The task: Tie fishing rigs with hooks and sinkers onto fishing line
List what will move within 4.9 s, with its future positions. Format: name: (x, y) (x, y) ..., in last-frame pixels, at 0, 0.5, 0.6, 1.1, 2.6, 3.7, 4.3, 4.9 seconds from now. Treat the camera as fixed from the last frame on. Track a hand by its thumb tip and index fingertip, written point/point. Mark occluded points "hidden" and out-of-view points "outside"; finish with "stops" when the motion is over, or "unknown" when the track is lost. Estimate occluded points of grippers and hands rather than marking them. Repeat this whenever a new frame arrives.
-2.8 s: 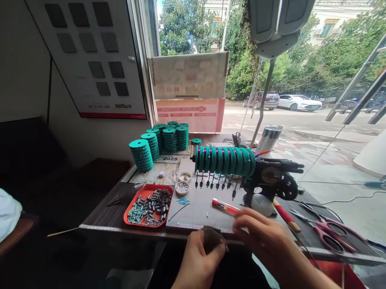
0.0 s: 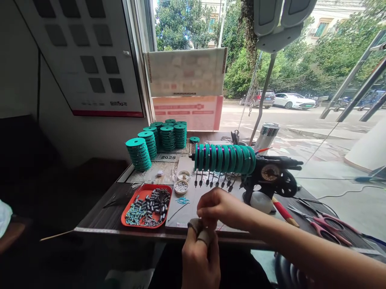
thin red fishing line: hidden hidden hidden (248, 221) hidden hidden (235, 224) hidden
left hand: (213, 233)/(221, 229) (221, 243)/(227, 243) (227, 243)/(226, 246) (241, 259)/(235, 255) (212, 242)/(221, 234) (213, 242)/(223, 234) (227, 247)/(220, 246) (216, 243)/(225, 243)
right hand: (198, 216)/(201, 218) (190, 215)/(192, 220) (210, 219)/(210, 226) (245, 259)/(241, 271) (209, 219)/(213, 225) (216, 228)/(218, 237) (238, 271)/(225, 271) (203, 224)/(205, 227)

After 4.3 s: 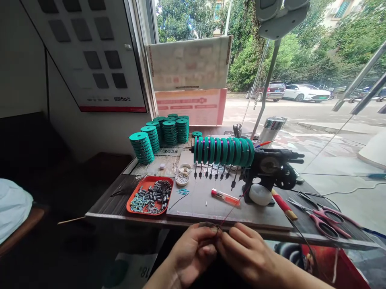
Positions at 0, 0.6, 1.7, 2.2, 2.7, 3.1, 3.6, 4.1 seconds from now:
thin red fishing line: (230, 211) hidden hidden (235, 208) (238, 208) (243, 207) hidden hidden
small metal swivel: (218, 230) hidden hidden hidden (223, 235) (228, 240) hidden hidden
left hand: (221, 231)/(215, 230) (212, 228)/(220, 228) (213, 225)/(215, 227) (224, 234)/(215, 237) (225, 241)/(222, 238) (230, 246)/(226, 243) unknown
right hand: (230, 251)/(219, 252) (200, 210)/(202, 213) (193, 208)/(197, 211) (221, 244)/(222, 254) (230, 251)/(238, 263) (226, 238)/(234, 249) unknown

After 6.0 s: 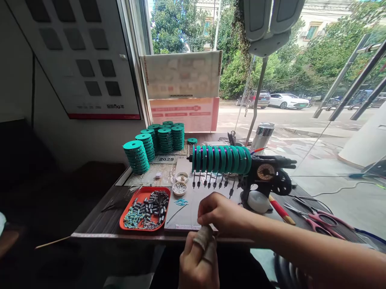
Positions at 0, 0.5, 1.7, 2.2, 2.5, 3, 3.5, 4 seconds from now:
thin red fishing line: (240, 223) (240, 225) (246, 222) (245, 222) (245, 221) (247, 219) (246, 218) (244, 221)
left hand: (213, 249)/(222, 239) (232, 258)/(228, 256) (234, 258)/(236, 266) (234, 258)/(233, 261) (237, 258)/(234, 262) (237, 264)/(234, 260) (237, 264)/(233, 261) (235, 265)/(233, 264)
right hand: (199, 225)/(201, 225) (247, 277)/(231, 274) unknown

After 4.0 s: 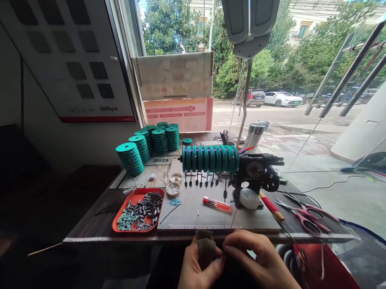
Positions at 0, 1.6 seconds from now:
left hand: (224, 261)/(222, 261) (221, 257)/(218, 254)

